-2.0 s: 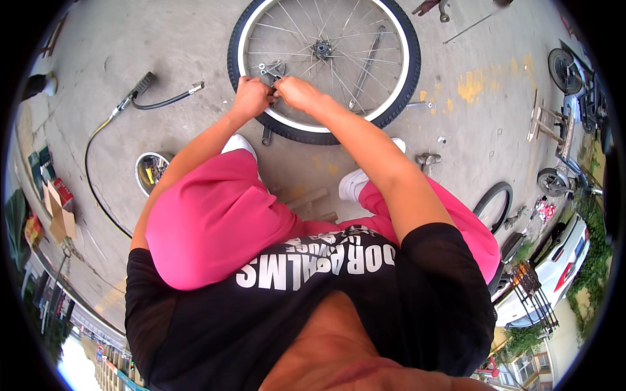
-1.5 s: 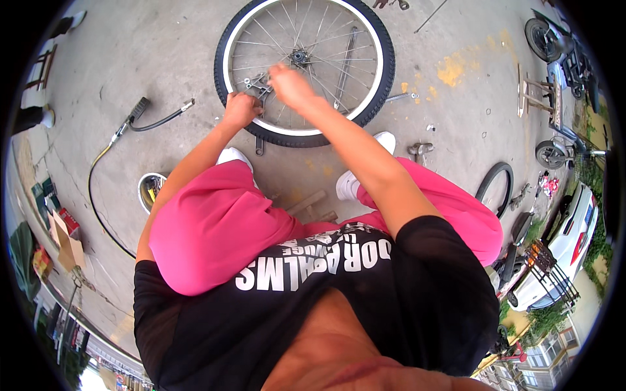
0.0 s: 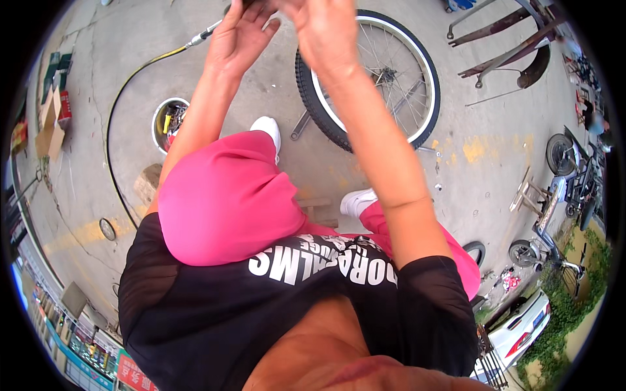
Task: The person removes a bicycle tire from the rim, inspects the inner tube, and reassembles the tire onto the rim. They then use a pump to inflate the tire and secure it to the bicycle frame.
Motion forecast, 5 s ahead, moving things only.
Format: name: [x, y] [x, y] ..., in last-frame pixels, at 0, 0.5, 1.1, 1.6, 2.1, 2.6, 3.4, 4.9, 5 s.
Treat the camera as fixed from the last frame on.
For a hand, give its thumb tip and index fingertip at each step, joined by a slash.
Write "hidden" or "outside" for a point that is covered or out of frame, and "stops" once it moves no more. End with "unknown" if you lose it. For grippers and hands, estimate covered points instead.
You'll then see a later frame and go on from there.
bicycle wheel with black tire: [385, 75] [375, 72] [379, 80] [370, 79] [377, 82] [379, 85] [377, 86] [369, 84] [370, 83]
tire inflator with gauge and air hose: [238, 10] [400, 45] [393, 111] [388, 117] [375, 122] [380, 126] [377, 133] [381, 129] [383, 128]
left hand: outside [316, 105]/[304, 117] [301, 97]/[285, 93] [305, 119]/[312, 113] [306, 92]/[293, 83] [309, 94]/[312, 89] [308, 97]/[313, 91] [302, 75]/[300, 73] [305, 76]/[303, 73]

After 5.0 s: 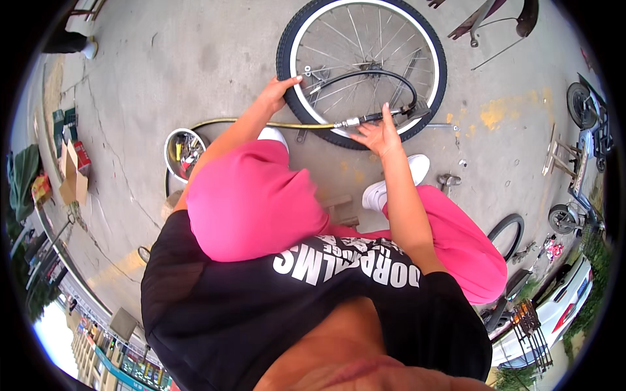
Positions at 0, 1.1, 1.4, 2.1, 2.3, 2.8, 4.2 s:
left hand: [301, 77]/[299, 74] [294, 71]/[296, 75] [291, 72]/[293, 75] [294, 62]/[284, 55] [319, 17]/[300, 13] [336, 4]/[316, 18] [330, 1]/[317, 13]
right hand: [386, 104]/[369, 116] [380, 112]/[367, 115] [378, 111]/[364, 112] [378, 111]/[368, 114] [379, 112]/[369, 116] [377, 117]/[367, 121] [375, 122]/[369, 123]

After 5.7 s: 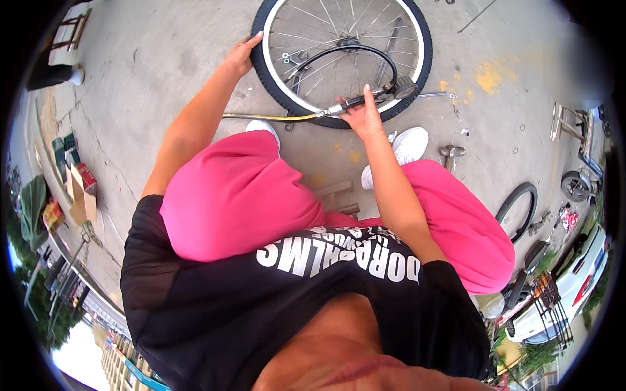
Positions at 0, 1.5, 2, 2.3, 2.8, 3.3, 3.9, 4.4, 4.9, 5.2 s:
bicycle wheel with black tire: [348, 44] [352, 45] [351, 46] [351, 45] [351, 47] [349, 46] [353, 46] [360, 49] stops
tire inflator with gauge and air hose: [378, 94] [382, 101] [382, 101] [382, 101] [382, 101] [382, 101] [369, 98] stops
left hand: [262, 33]/[265, 36] [260, 34]/[264, 47] [258, 34]/[264, 47] [259, 28]/[271, 36] [257, 31]/[269, 41] [262, 28]/[273, 37] [257, 49]/[253, 40] [251, 49]/[251, 40] [253, 49]/[244, 40] [273, 46]/[277, 35]
right hand: [366, 87]/[353, 92] outside/[408, 3] outside [406, 10]/[410, 7] [415, 14]/[425, 17] [416, 102]/[414, 110] [356, 89]/[350, 94] [344, 82]/[339, 94] [348, 83]/[343, 95] [353, 85]/[347, 96]

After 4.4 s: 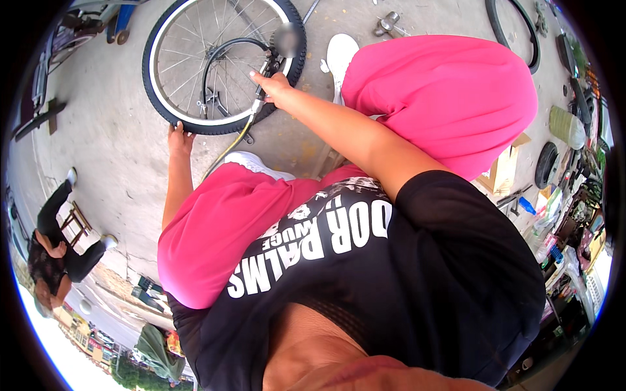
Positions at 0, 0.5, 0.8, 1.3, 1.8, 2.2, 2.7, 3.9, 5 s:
bicycle wheel with black tire: [217, 54] [217, 54] [217, 54] [217, 54] [217, 54] [217, 54] [217, 54] [217, 54] [218, 32]
tire inflator with gauge and air hose: [271, 65] [272, 63] [275, 63] [276, 62] [280, 58] [282, 57] [181, 108] [213, 214] [209, 202]
left hand: [181, 121]/[176, 116] [182, 120]/[173, 120] [186, 107]/[180, 99] [214, 97]/[208, 91] [217, 97]/[212, 93] [207, 76]/[204, 73] [136, 179]/[137, 181] [209, 281]/[208, 279] [197, 200]/[182, 205]
right hand: [249, 75]/[262, 83] [251, 72]/[264, 81] [257, 69]/[270, 77] [259, 70]/[272, 75] [264, 61]/[272, 72] [266, 61]/[274, 69] [171, 122]/[183, 125] [243, 108]/[236, 88] [252, 107]/[240, 92]

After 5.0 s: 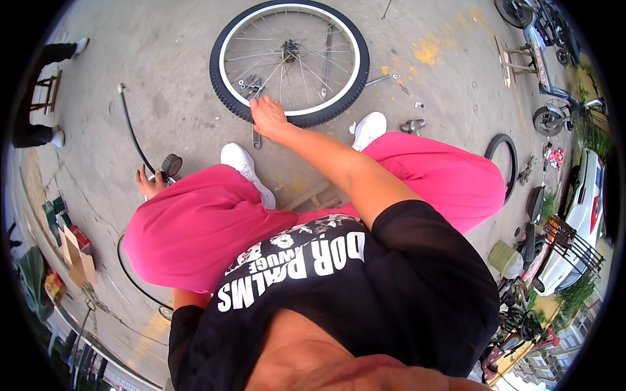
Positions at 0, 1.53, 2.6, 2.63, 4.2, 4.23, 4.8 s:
bicycle wheel with black tire: [290, 49] [317, 66] [316, 64] [318, 64] [462, 80] [460, 73] [455, 58]
tire inflator with gauge and air hose: [162, 178] [157, 140] stops
left hand: [156, 170]/[141, 164] [153, 111]/[157, 85] [149, 121]/[154, 99] [150, 118]/[153, 94] outside outside outside
right hand: [257, 125]/[257, 106] [413, 65]/[402, 53] [413, 63]/[402, 46] [414, 63]/[403, 47] [485, 42]/[479, 43] [482, 39]/[477, 39] [481, 37]/[474, 40]

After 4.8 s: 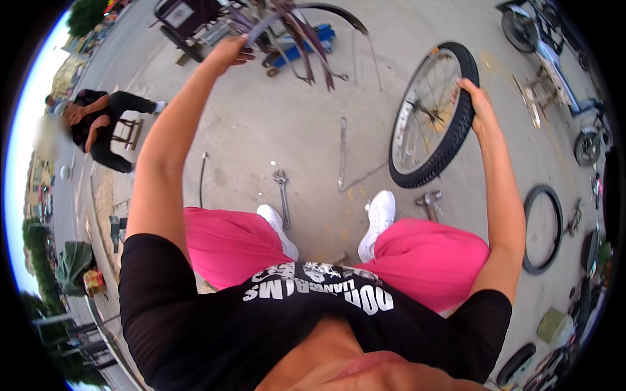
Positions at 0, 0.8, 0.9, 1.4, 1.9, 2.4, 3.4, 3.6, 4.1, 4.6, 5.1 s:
bicycle wheel with black tire: [428, 114] [420, 112] [417, 112] [402, 141] [389, 131] [358, 104] [352, 69] [349, 67] [350, 72] [350, 72] [332, 93]
purple tricycle front fork with fender: [298, 34] [308, 42] [310, 47] [314, 64] [311, 63] [303, 62] [308, 55] [306, 55] [307, 62] [311, 62] [296, 33]
left hand: [246, 35]/[250, 42] [301, 7]/[301, 12] [305, 6]/[306, 11] [314, 4]/[316, 9] [316, 3]/[313, 9] outside/[311, 7] [315, 89]/[318, 96] [328, 89]/[330, 92] [327, 90]/[333, 99] [321, 89]/[328, 97] [308, 89]/[316, 95]
right hand: [458, 79]/[456, 86] [438, 63]/[435, 77] [429, 68]/[428, 78] [417, 100]/[417, 99] [396, 102]/[396, 94] [344, 63]/[349, 63] [319, 2]/[316, 10] outside/[316, 6] [372, 12]/[359, 21] [373, 85]/[363, 85] [364, 100]/[361, 109]

